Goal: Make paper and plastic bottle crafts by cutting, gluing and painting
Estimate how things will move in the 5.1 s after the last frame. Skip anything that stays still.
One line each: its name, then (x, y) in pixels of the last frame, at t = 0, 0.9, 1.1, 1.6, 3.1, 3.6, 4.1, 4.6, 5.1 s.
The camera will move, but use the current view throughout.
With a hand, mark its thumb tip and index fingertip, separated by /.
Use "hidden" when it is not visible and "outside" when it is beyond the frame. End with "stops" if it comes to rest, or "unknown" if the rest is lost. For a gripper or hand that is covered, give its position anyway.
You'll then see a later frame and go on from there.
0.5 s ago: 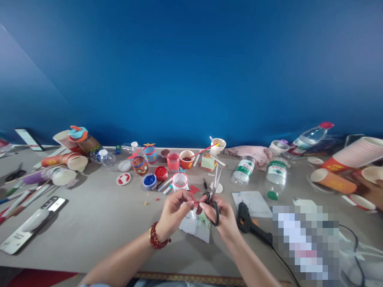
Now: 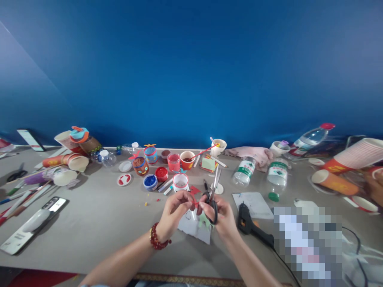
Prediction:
black-handled scissors: (211, 197) (209, 199) (213, 200) (212, 200) (212, 198) (210, 198) (204, 206) (197, 209) (219, 192)
small red paper cutout: (197, 203) (196, 205) (198, 205) (198, 205) (197, 204) (196, 204) (197, 207) (187, 206) hidden
left hand: (192, 201)/(193, 205) (195, 202)/(194, 205) (197, 205)/(195, 203) (198, 205)/(195, 209) (197, 202)/(193, 206) (196, 202)/(193, 204) (196, 206)/(195, 208) (191, 213)/(194, 214) (186, 216)/(190, 219)
right hand: (199, 202)/(201, 207) (196, 207)/(198, 212) (199, 203)/(201, 208) (199, 205)/(200, 210) (198, 204)/(199, 207) (198, 204)/(199, 209) (203, 218)/(205, 217) (203, 220)/(207, 220) (216, 201)/(222, 205)

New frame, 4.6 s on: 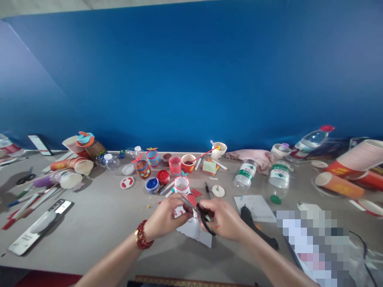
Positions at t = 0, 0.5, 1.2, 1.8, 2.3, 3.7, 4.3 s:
black-handled scissors: (197, 210) (219, 194) (226, 181) (208, 206) (188, 217) (215, 191) (215, 191)
black hot glue gun: (251, 224) (251, 224) (251, 224) (251, 224) (251, 224) (250, 226) (264, 213)
left hand: (191, 214)/(194, 215) (187, 217)/(190, 220) (191, 225)/(196, 227) (191, 219)/(189, 221) (188, 218)/(186, 219) (177, 200)/(182, 201) (175, 198)/(180, 199)
right hand: (203, 221)/(207, 221) (217, 203)/(222, 207) (223, 187)/(230, 189) (200, 209)/(205, 214) (189, 229)/(185, 225) (264, 239)/(257, 224) (270, 224)/(267, 217)

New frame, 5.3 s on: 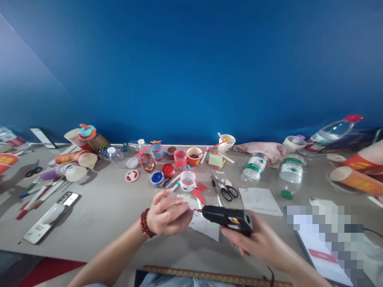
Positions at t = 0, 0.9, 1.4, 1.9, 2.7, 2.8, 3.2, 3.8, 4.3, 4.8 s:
black hot glue gun: (229, 218) (225, 219) (226, 219) (227, 219) (229, 212) (230, 206) (222, 201) (228, 204) stops
left hand: (186, 211)/(191, 214) (190, 212)/(191, 218) (190, 211)/(191, 218) (190, 210)/(192, 218) (191, 210)/(193, 220) (191, 211)/(193, 219) (194, 212)/(196, 224) (198, 210)/(196, 213) stops
right hand: (222, 229)/(228, 235) (219, 229)/(231, 236) (220, 228)/(232, 239) (219, 228)/(232, 239) (219, 219)/(229, 233) (218, 216)/(222, 222) (204, 215)/(205, 215) (205, 208)/(207, 210) stops

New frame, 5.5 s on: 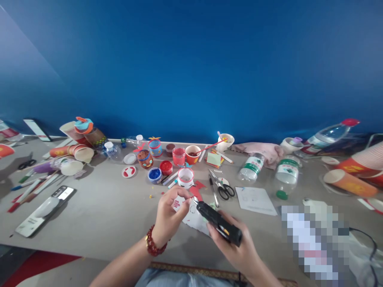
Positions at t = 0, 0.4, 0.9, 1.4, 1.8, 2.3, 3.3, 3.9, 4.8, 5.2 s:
black hot glue gun: (219, 223) (217, 221) (218, 220) (218, 220) (219, 220) (222, 218) (223, 219) (223, 218) (225, 217) (242, 212)
right hand: (210, 224)/(214, 230) (208, 223)/(213, 231) (209, 223)/(214, 230) (208, 222)/(214, 230) (209, 221)/(215, 231) (210, 220)/(216, 229) (213, 221)/(218, 231) (213, 221)/(218, 231) (214, 217)/(217, 224) (248, 223)/(243, 209)

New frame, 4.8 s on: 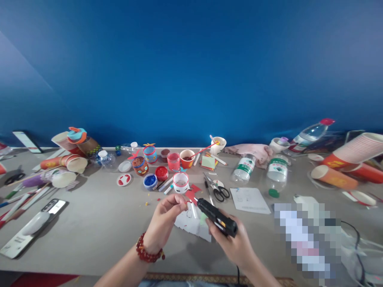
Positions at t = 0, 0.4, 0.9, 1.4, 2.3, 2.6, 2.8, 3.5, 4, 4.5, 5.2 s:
black hot glue gun: (217, 218) (235, 212) (239, 212) stops
small red paper cutout: (189, 202) (187, 203) (187, 207) (189, 213) (191, 213) (190, 212) (191, 212) (194, 203) (194, 198) (185, 199) (187, 199)
left hand: (185, 203)/(183, 206) (183, 205)/(180, 210) (185, 209)/(183, 212) (185, 213)/(182, 216) (186, 213)/(184, 215) (186, 214)/(185, 216) (186, 214)/(185, 216) (175, 200)/(174, 194) (183, 190)/(176, 173) (181, 186)/(179, 176) (181, 183)/(190, 181)
right hand: (207, 220)/(211, 226) (242, 223)/(236, 209) (237, 215)/(236, 212) (199, 217)/(192, 217) (199, 215)/(194, 217) (199, 215)/(194, 217) (199, 215)/(194, 217) (197, 201)/(198, 203) (195, 196)/(197, 198) (189, 198)/(191, 198) (193, 199)/(192, 199)

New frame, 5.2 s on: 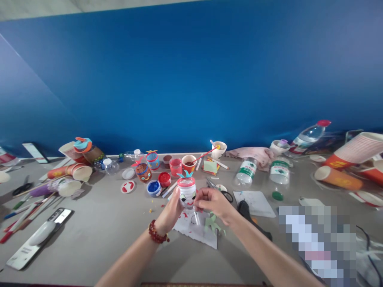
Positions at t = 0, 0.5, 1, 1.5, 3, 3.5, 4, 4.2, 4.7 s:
left hand: (185, 188)/(194, 185) (188, 192)/(195, 190) (194, 205)/(195, 189) (193, 204)/(193, 188) (194, 205)/(193, 187) (192, 204)/(194, 188) (194, 207)/(195, 187) (192, 206)/(194, 187) (195, 212)/(194, 186)

